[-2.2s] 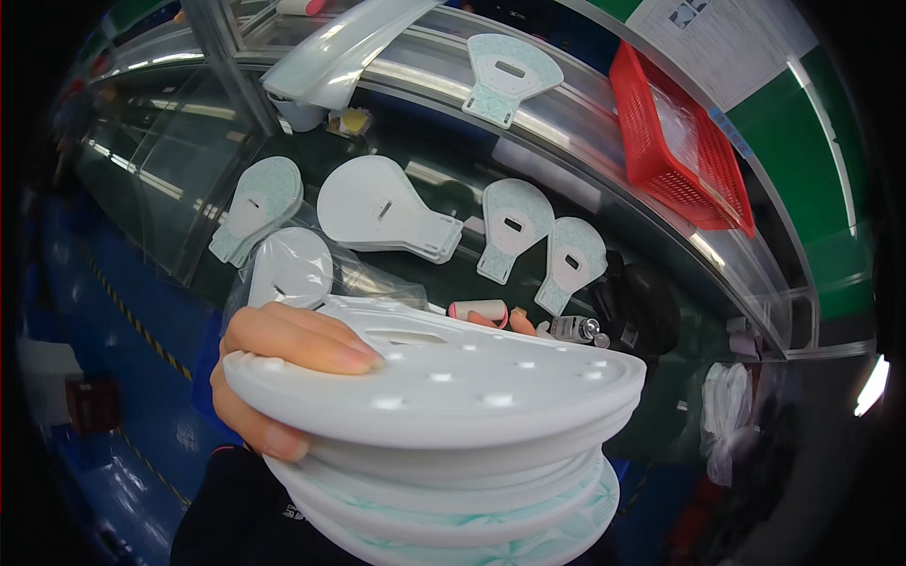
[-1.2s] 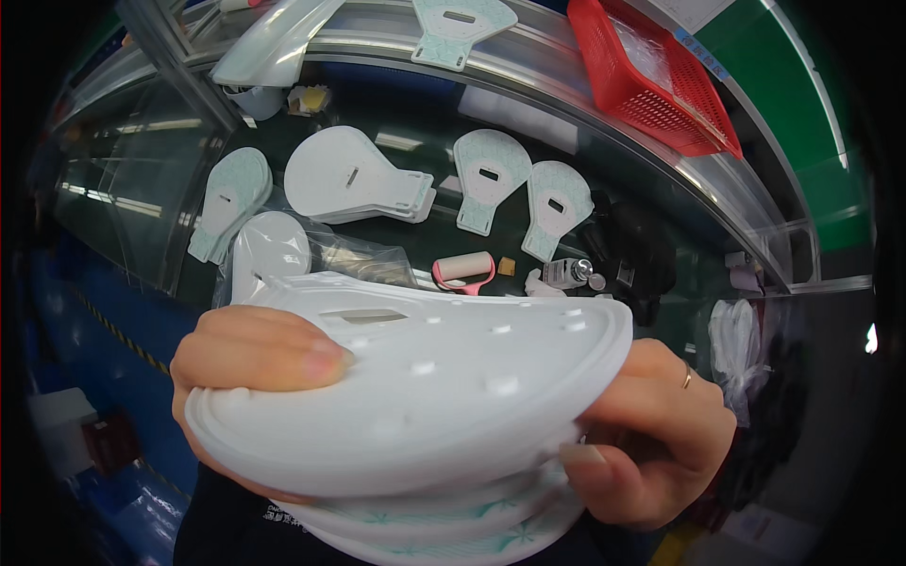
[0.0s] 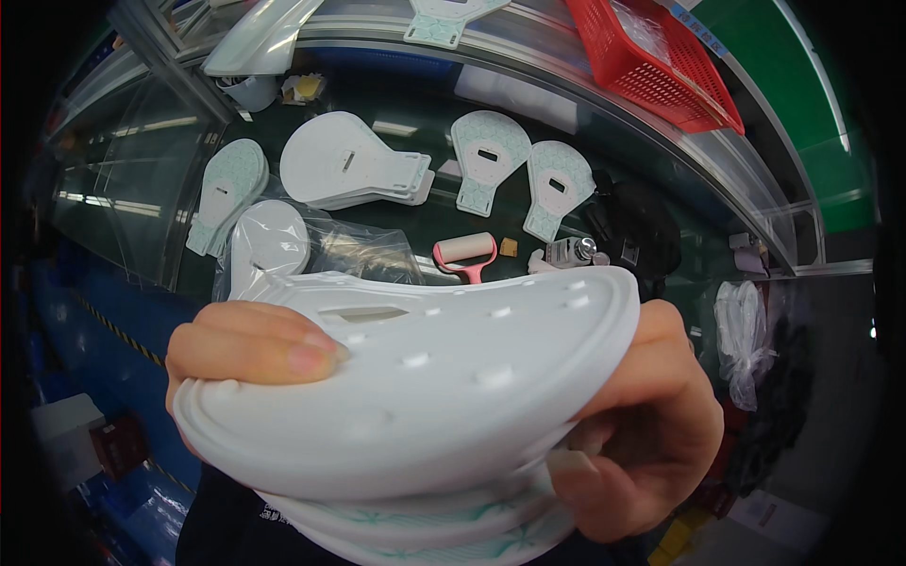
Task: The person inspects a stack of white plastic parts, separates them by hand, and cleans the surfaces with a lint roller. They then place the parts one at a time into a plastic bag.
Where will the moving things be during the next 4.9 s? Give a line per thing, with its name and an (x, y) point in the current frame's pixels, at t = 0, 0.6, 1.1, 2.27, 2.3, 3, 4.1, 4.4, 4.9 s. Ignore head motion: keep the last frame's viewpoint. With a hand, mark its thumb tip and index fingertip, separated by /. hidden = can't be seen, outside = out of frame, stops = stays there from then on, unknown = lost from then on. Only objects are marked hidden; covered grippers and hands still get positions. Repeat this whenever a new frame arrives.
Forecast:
stack of white plastic parts: (411, 403) (412, 397) (413, 398) (414, 389) (414, 389) (416, 387) (418, 404) (412, 405) (387, 406)
left hand: (297, 468)/(303, 374) (341, 479)/(298, 358) (335, 473)/(313, 380) (333, 445)/(318, 420) (333, 446)/(318, 422) (369, 455)/(342, 387) (314, 460)/(294, 382) (280, 451)/(276, 364) (261, 419)/(250, 389)
right hand: (581, 449)/(574, 390) (564, 458)/(555, 395) (561, 455)/(542, 384) (546, 449)/(533, 386) (547, 448)/(532, 383) (523, 450)/(539, 372) (568, 290)/(578, 262) (482, 295)/(504, 281) (481, 267)/(486, 274)

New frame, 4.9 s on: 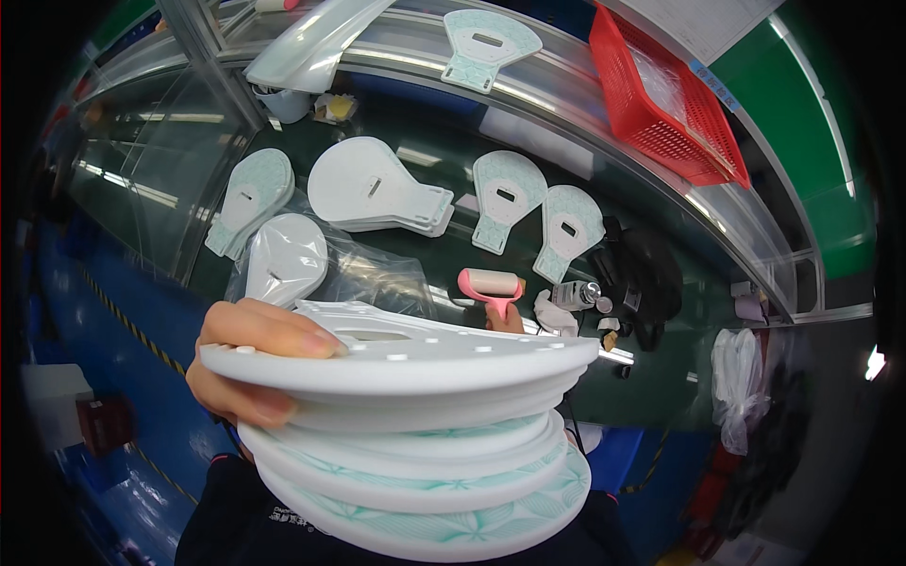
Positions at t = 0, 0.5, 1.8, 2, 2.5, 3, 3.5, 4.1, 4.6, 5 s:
stack of white plastic parts: (411, 417) (368, 352) (380, 325) (385, 354) (473, 252) (504, 384) (542, 209) (600, 315) (569, 330) (501, 326)
pink lint roller: (491, 286) (630, 506) hidden hidden hidden hidden (485, 351) hidden hidden hidden
left hand: (292, 419)/(287, 391) (360, 394)/(333, 324) (248, 334)/(205, 287) (275, 358)/(222, 303) (333, 329)/(276, 189) (366, 280)/(343, 202) (470, 304)/(412, 200) (536, 287)/(500, 228) (458, 289)/(430, 228) (345, 245)/(381, 197)
right hand: (490, 302)/(494, 309) (696, 401)/(626, 404) (491, 304)/(498, 301) (494, 335)/(503, 321) (537, 309)/(531, 293) (677, 289)/(654, 189) (625, 288)/(603, 230) (625, 218)/(614, 172) (658, 247)/(643, 170) (631, 258)/(646, 191)

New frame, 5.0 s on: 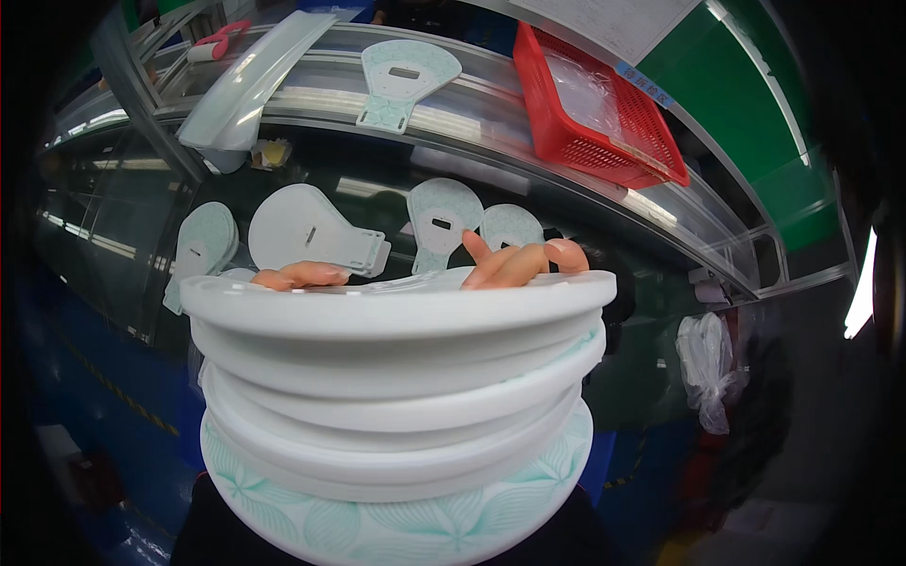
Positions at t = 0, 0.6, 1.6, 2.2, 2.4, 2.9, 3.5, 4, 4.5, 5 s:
stack of white plastic parts: (399, 396) (375, 411) (390, 331) (342, 352) (350, 372) (482, 283) (496, 313) (533, 278) (501, 285) (542, 286)
left hand: (265, 330)/(286, 285) (325, 283)/(364, 277) (268, 351)/(315, 281) (255, 161)/(324, 163) (283, 173)/(370, 171) (366, 167)/(401, 181) (377, 176)/(409, 193) (445, 509)/(414, 219) (451, 526)/(370, 380) (494, 527)/(450, 399)
right hand: (524, 316)/(542, 240) (433, 429)/(522, 357) (450, 418)/(558, 259) (697, 431)/(425, 334) (712, 444)/(486, 335) (685, 325)/(563, 264) (672, 330)/(570, 282) (513, 337)/(472, 306) (479, 359)/(482, 317) (494, 352)/(495, 299)

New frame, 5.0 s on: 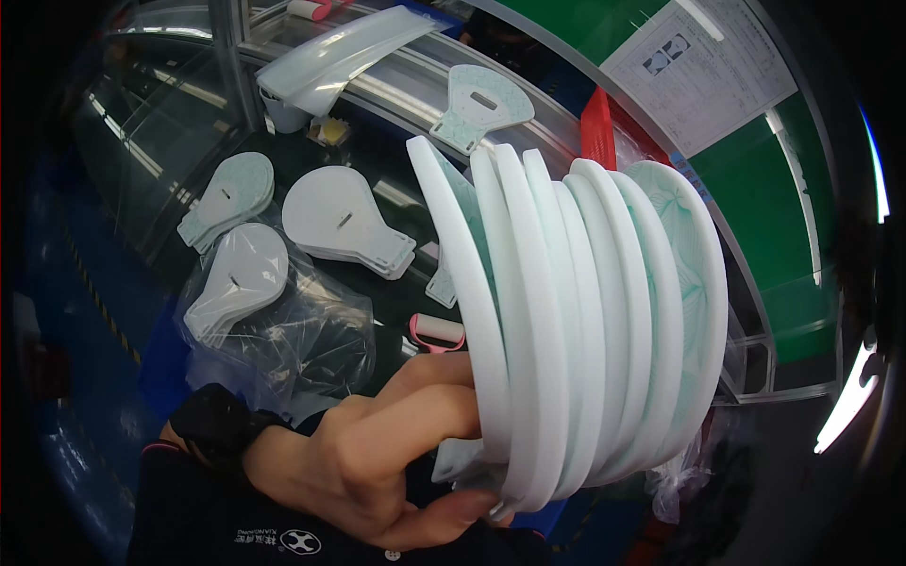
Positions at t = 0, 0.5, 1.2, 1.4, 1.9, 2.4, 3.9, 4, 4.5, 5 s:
stack of white plastic parts: (573, 323) (534, 307) (475, 344) (441, 343) (397, 332) (340, 359) (272, 323) (281, 320) (289, 310) (295, 311)
clear plastic bag: (283, 323) (283, 323) (283, 323) (283, 323) (260, 333) (230, 348) (234, 323) (230, 329) (242, 321) (263, 327)
left hand: (494, 525)/(497, 387) (502, 398)/(445, 271) (311, 379)/(310, 352) (310, 361)/(300, 336) (284, 325)/(279, 332) (229, 280)/(224, 274) (317, 326)/(314, 309) (325, 338)/(321, 309) (268, 428)/(232, 383) (307, 458)/(291, 418)
right hand: (503, 376)/(511, 331) (568, 386)/(540, 321) (514, 356)/(494, 339) (483, 356)/(460, 341) (439, 346)/(425, 334) (356, 354)/(366, 300) (295, 322)/(292, 303) (308, 303)/(302, 294) (318, 303)/(293, 301) (324, 311)/(304, 305)

